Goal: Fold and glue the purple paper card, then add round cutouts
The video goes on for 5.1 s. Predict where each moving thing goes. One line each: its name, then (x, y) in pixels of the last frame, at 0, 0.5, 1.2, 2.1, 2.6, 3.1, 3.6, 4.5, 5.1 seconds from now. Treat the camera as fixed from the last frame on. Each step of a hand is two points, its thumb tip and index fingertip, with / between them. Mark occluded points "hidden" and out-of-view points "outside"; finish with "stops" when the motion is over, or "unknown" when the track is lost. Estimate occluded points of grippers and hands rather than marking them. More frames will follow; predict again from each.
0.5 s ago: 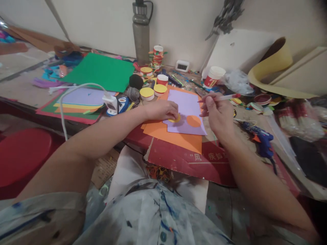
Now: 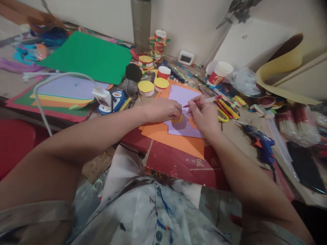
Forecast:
red pen with translucent barrel: (203, 101) (211, 102) (215, 99) (208, 103) (208, 102) (202, 105) (209, 101) (206, 103) (209, 101)
left hand: (173, 116)/(173, 122) (176, 118)/(176, 122) (175, 117)/(175, 122) (176, 119)/(176, 122) (175, 117)/(174, 121) (174, 111)/(180, 113) (174, 118)/(176, 121) stops
right hand: (187, 99)/(189, 105) (194, 104)/(198, 107) (198, 103)/(198, 103) (190, 105)/(193, 108) (187, 103)/(192, 108) (185, 105)/(189, 109) (189, 103)/(192, 107) (187, 104)/(192, 109) (190, 102)/(194, 107)

